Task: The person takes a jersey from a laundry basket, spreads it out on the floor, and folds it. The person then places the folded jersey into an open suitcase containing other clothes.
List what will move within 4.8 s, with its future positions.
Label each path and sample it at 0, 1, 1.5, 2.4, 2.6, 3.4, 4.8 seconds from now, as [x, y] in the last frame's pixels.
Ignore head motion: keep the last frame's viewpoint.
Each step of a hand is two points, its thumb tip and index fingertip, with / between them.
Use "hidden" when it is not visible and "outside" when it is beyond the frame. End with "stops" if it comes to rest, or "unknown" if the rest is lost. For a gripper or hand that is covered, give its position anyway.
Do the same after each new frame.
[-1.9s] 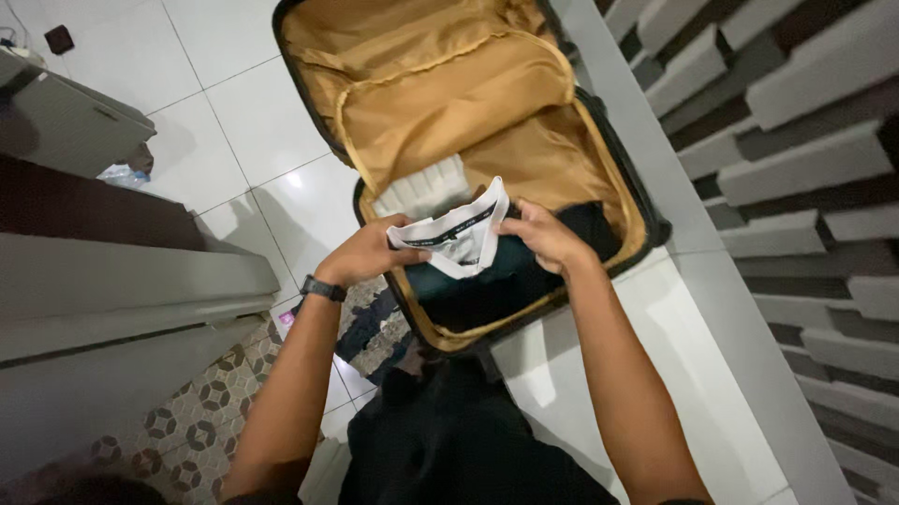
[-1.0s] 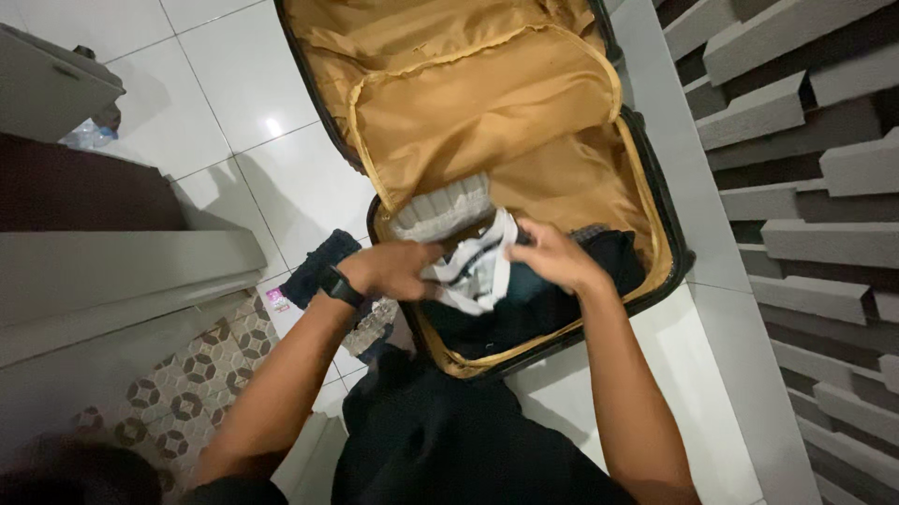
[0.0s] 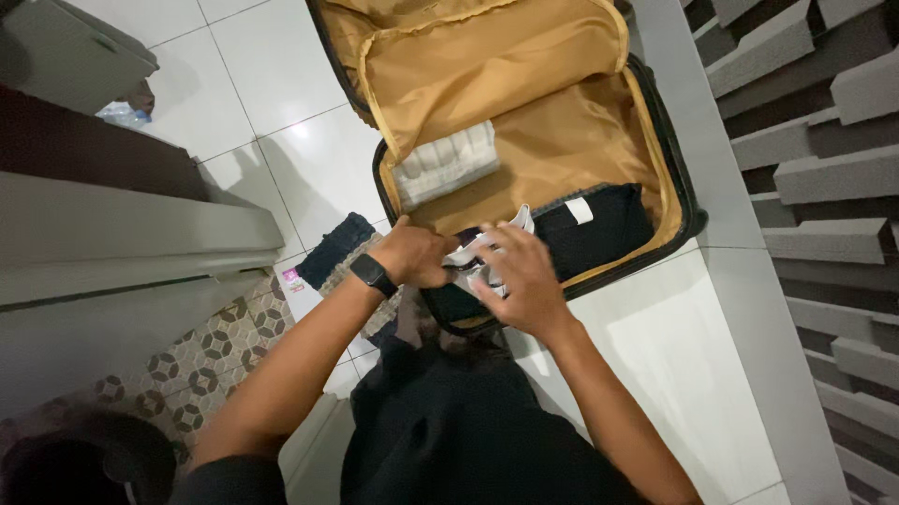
left hand: [452, 279]/[452, 252] [441, 337]/[464, 297] [444, 341]/[481, 323] [449, 337]/[459, 333] [447, 336]/[456, 334] [452, 329]/[472, 316] [495, 308]/[488, 291]
right hand: [476, 284]/[477, 245] [472, 281]/[469, 245] [468, 284]/[466, 246] [461, 303]/[457, 244] [460, 307]/[453, 244] [440, 282]/[448, 245] [547, 274]/[544, 256]

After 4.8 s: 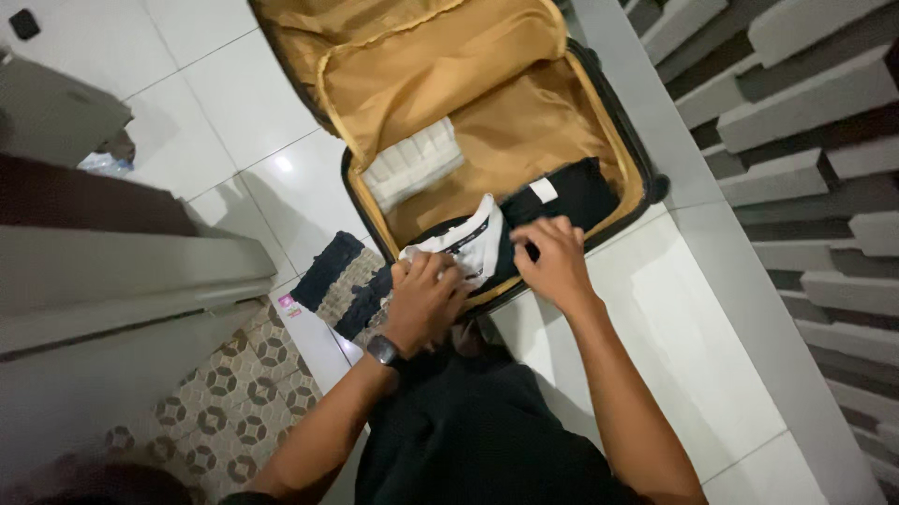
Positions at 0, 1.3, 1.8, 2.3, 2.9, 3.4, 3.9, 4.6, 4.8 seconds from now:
folded dark green jersey with white collar: [464, 257] [462, 244] [461, 243] [449, 244] [445, 261] [449, 264] [450, 263] [475, 244] [477, 246]
left hand: [471, 288]/[462, 272] [479, 271]/[455, 229] [476, 280]/[459, 216] [406, 264]/[407, 243] [401, 268]/[400, 251] [406, 264]/[404, 255] [410, 266]/[407, 260] [500, 264]/[486, 206] [504, 269]/[488, 206]
right hand: [517, 249]/[512, 233] [485, 243]/[493, 208] [478, 241]/[496, 216] [473, 234]/[479, 207] [449, 226]/[454, 206] [434, 231]/[445, 225] [438, 233]/[451, 233] [535, 254]/[529, 248] [535, 260]/[531, 252]

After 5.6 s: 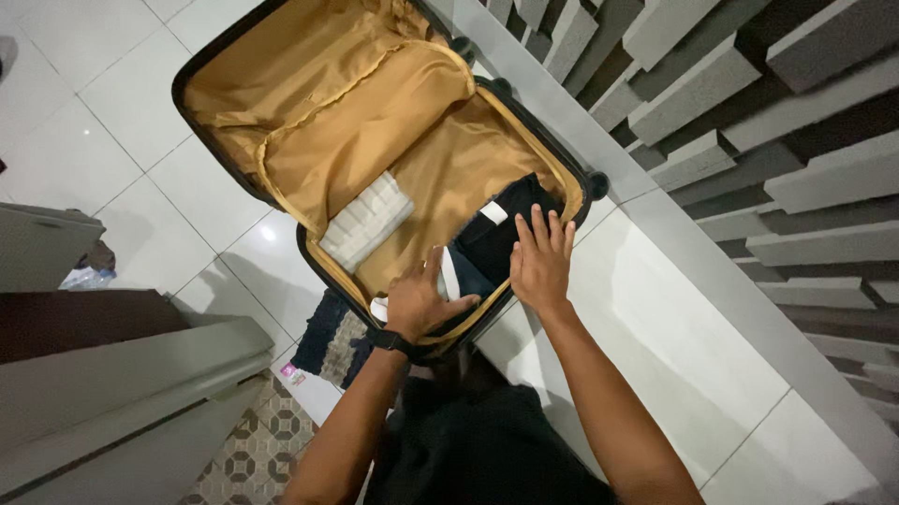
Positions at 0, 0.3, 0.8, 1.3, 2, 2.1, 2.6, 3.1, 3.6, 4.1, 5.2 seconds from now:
left hand: [477, 300]/[437, 244] [478, 296]/[439, 240] [477, 301]/[439, 244] [475, 301]/[437, 244] [475, 299]/[439, 243] [477, 299]/[439, 241] [475, 301]/[439, 245] [473, 301]/[436, 246] [474, 300]/[438, 244] [448, 293]/[421, 249] [380, 294]/[387, 277]
right hand: [517, 245]/[520, 217] [518, 249]/[521, 224] [508, 303]/[505, 300] [489, 308]/[491, 304] [485, 322]/[493, 315] [480, 326]/[489, 313] [498, 309]/[499, 307] [490, 306]/[495, 309] [483, 302]/[484, 302] [478, 287]/[473, 269] [439, 291]/[437, 266]

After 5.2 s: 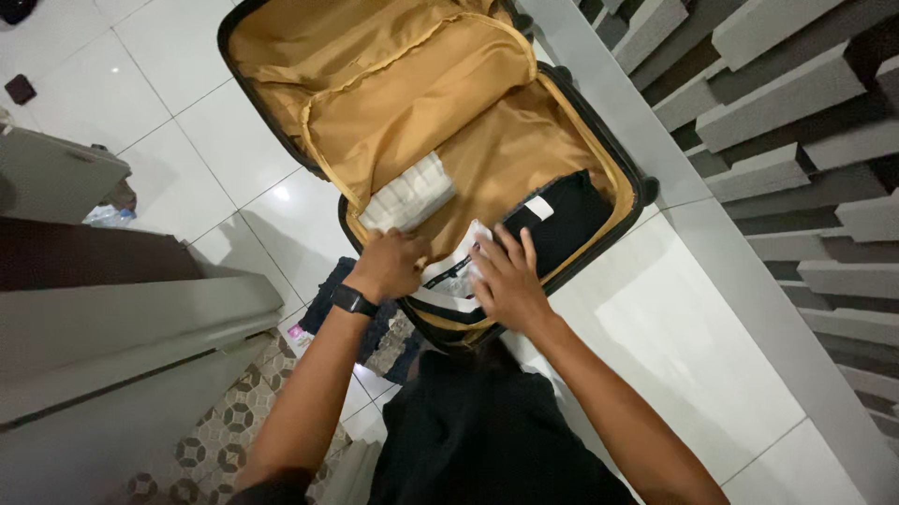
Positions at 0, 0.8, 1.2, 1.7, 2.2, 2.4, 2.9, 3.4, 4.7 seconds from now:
folded dark green jersey with white collar: [459, 278] [472, 278] [469, 278] [466, 281] [468, 279] [470, 278] [471, 285] [468, 277] [480, 291]
left hand: [411, 274]/[420, 258] [431, 294]/[436, 261] [408, 289]/[426, 267] [404, 275]/[419, 274] [496, 288]/[462, 238] [496, 286]/[463, 243] [507, 285]/[486, 232] [511, 289]/[512, 255] [586, 206]/[583, 176]
right hand: [474, 279]/[475, 253] [467, 339]/[467, 334] [466, 336]/[469, 331] [471, 331]/[475, 325] [496, 337]/[516, 330] [497, 333]/[517, 331] [515, 309]/[523, 333] [522, 241]/[545, 196] [602, 237]/[634, 228]

